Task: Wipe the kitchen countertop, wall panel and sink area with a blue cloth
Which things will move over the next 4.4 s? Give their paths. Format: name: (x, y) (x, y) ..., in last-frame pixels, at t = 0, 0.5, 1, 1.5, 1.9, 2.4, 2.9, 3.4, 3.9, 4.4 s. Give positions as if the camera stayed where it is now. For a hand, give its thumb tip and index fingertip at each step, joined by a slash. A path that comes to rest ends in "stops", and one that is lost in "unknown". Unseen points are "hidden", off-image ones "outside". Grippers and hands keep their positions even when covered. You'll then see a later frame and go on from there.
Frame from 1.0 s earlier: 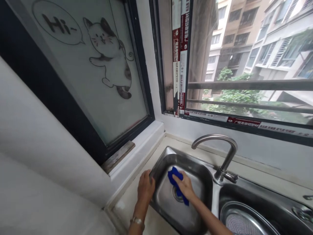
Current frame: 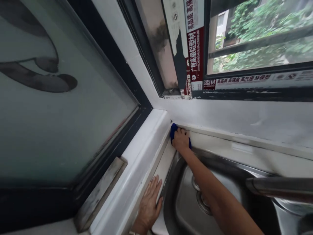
blue cloth: (177, 134) (168, 156) (170, 158) (180, 136) (171, 161) (173, 156) (167, 171) (181, 155) (164, 152) (161, 170)
left hand: (159, 198)/(161, 183) (159, 197)/(166, 183) (160, 201)/(171, 201) (161, 201)/(171, 202) (164, 203)/(171, 210) (169, 210)/(170, 216) (169, 210)/(169, 215) (168, 209)/(168, 217) (169, 212)/(169, 216) (167, 207)/(168, 214)
right hand: (174, 139)/(175, 135) (167, 166)/(165, 160) (163, 159)/(164, 157) (173, 135)/(175, 131) (165, 167)/(163, 159) (169, 162)/(166, 156) (164, 178)/(160, 172) (179, 146)/(179, 141) (160, 159)/(160, 148) (154, 180)/(150, 169)

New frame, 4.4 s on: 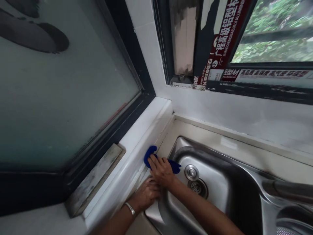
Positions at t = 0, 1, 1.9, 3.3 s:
blue cloth: (157, 159) (191, 120) (217, 134) (189, 130)
right hand: (150, 167)/(147, 157) (180, 120)/(175, 114) (210, 132)/(212, 124) (178, 133)/(177, 129)

